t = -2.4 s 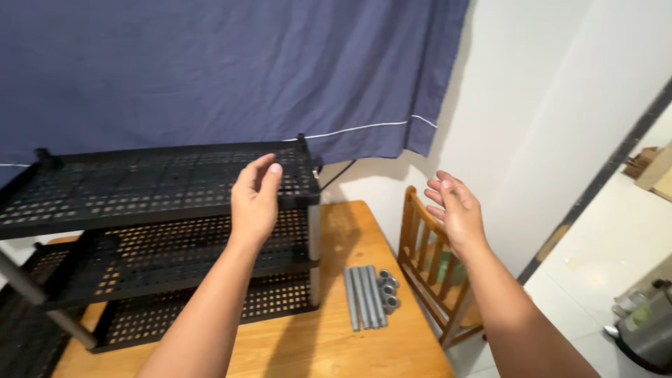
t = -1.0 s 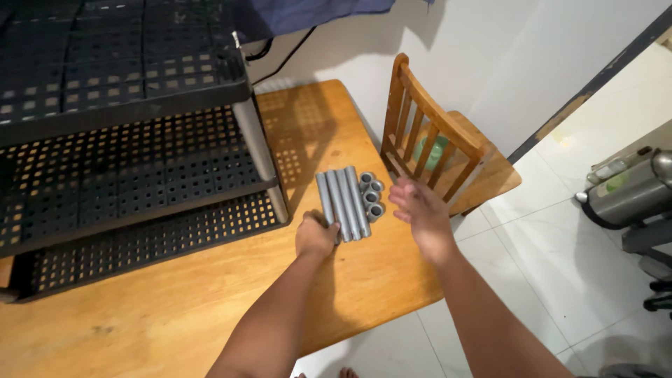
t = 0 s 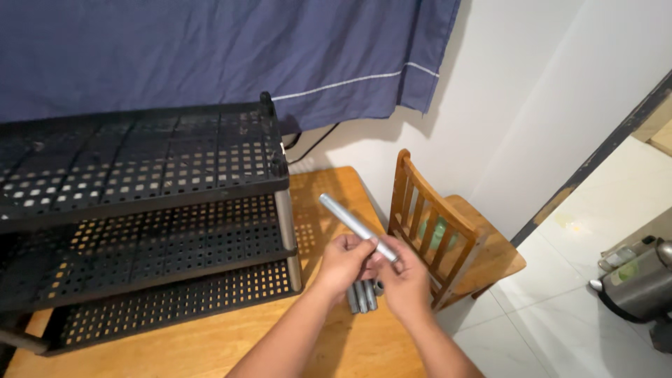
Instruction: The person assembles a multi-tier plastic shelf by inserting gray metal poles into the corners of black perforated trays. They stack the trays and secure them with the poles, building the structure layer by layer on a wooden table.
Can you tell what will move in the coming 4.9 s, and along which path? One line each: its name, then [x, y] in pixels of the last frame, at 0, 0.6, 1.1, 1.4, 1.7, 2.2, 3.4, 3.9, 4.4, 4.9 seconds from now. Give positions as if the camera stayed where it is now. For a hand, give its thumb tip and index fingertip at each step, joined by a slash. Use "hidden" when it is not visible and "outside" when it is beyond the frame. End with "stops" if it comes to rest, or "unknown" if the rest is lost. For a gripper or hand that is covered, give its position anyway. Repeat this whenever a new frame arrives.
gray pole: [358, 228] [377, 112] [277, 89] [270, 99] [272, 98] [227, 60] [239, 89] [227, 99] [236, 120] [217, 96]
left hand: [372, 240]/[368, 245] [297, 147]/[302, 144] [199, 88]/[212, 91] [195, 93]/[210, 93] [205, 113]/[215, 106] [273, 145]/[261, 126] [275, 138]/[272, 120] [284, 131]/[263, 122] [276, 134]/[274, 119] [283, 128]/[262, 122]
right hand: [375, 257]/[380, 238] [437, 103]/[431, 84] [346, 94]/[343, 80] [342, 105]/[338, 92] [339, 90]/[338, 80] [249, 29]/[257, 16] [239, 75]/[273, 64] outside/[239, 38] outside/[259, 52] [201, 13]/[230, 31]

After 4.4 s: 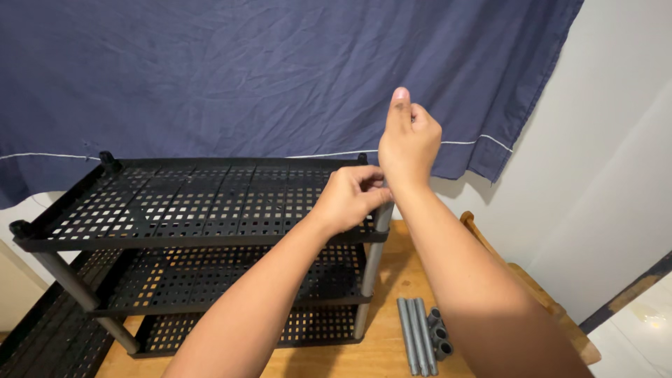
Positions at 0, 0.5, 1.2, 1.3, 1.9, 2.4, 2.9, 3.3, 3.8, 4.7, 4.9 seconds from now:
gray pole: [392, 189] [388, 172] [386, 173] [388, 171] [387, 181] stops
left hand: [393, 193]/[389, 180] [402, 191]/[380, 182] [393, 187]/[393, 173] [396, 192]/[388, 173] [390, 193]/[393, 186] [329, 251]/[325, 199] [326, 257]/[321, 204] stops
right hand: [401, 88]/[396, 133] [365, 106]/[381, 118] [380, 90]/[386, 119] [371, 99]/[376, 117] [382, 95]/[384, 128] [375, 122]/[384, 139] [381, 97]/[391, 136] [373, 115]/[375, 125] [382, 89]/[388, 125] [382, 105]/[391, 141] [378, 112]/[384, 139]

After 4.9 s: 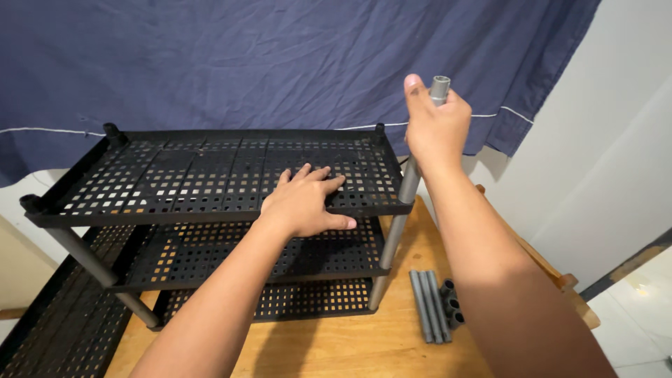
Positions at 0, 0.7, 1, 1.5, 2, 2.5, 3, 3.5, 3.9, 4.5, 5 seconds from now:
gray pole: [421, 306] [421, 306] [421, 306] [421, 306] [421, 306] [424, 317] [440, 247] [542, 161] [501, 147] [116, 165] outside
left hand: [354, 229]/[341, 177] [414, 175]/[399, 148] [472, 188]/[451, 161] [491, 238]/[474, 223] [443, 335]/[423, 331] [449, 351]/[427, 338] [484, 289]/[475, 284] [570, 169]/[532, 151] [519, 166]/[485, 144] outside outside
right hand: [411, 77]/[416, 107] [498, 144]/[485, 138] [576, 162]/[550, 153] [584, 213]/[559, 203] [501, 313]/[490, 307] [500, 335]/[490, 330] [498, 312]/[504, 288] outside [667, 172]/[651, 141] [186, 156]/[175, 131] outside

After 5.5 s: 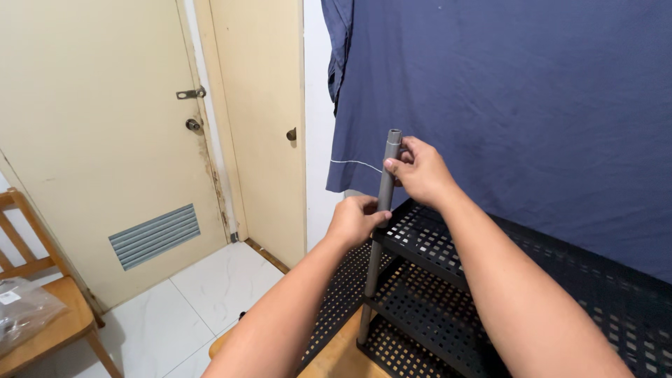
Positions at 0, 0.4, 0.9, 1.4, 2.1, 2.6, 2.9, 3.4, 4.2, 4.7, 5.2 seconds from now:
gray pole: [387, 176] [388, 176] [385, 177] [381, 192] [383, 184] [386, 173] [388, 173] [389, 175] stops
left hand: [388, 214]/[377, 203] [388, 214]/[382, 209] [397, 193]/[384, 189] [391, 188]/[391, 178] [393, 192]/[392, 180] [403, 193]/[384, 183] [397, 191]/[395, 181] [407, 195]/[389, 183] [402, 196]/[396, 186] [404, 195]/[400, 187] [404, 198]/[390, 184]
right hand: [387, 161]/[388, 148] [382, 163]/[401, 150] [376, 110]/[385, 133] [386, 105]/[387, 132] [397, 99]/[395, 132] [377, 111]/[387, 133] [397, 102]/[394, 127] [383, 107]/[385, 126] [390, 106]/[393, 130] [403, 106]/[398, 132] [386, 112]/[387, 129]

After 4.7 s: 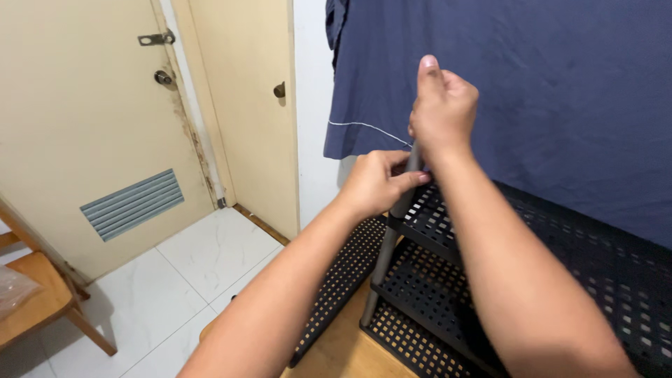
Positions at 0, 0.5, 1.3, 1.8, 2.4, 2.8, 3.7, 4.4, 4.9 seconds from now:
gray pole: [415, 160] [412, 161] [409, 166] [405, 162] [426, 202] stops
left hand: [426, 179]/[419, 167] [426, 184]/[406, 164] [417, 176]/[424, 170] [412, 183]/[405, 164] [403, 236]/[385, 209] [417, 370]/[378, 294] outside outside outside
right hand: [429, 61]/[421, 98] [408, 70]/[408, 94] [427, 59]/[423, 104] [412, 73]/[407, 92] [528, 222]/[501, 201] [648, 348]/[592, 290] outside unknown

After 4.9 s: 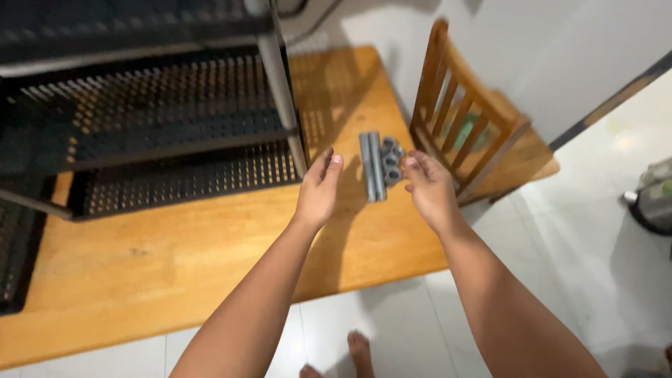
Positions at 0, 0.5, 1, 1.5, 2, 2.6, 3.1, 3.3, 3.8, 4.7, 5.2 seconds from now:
gray pole: [368, 167] [356, 164] [346, 169] [340, 80] outside hidden hidden hidden outside hidden hidden
left hand: [337, 159]/[330, 149] [338, 196]/[334, 191] [315, 202]/[316, 198] [329, 125]/[327, 123] outside unknown
right hand: [409, 160]/[409, 154] [360, 205]/[367, 193] [338, 200]/[352, 201] [343, 138]/[349, 137] outside unknown

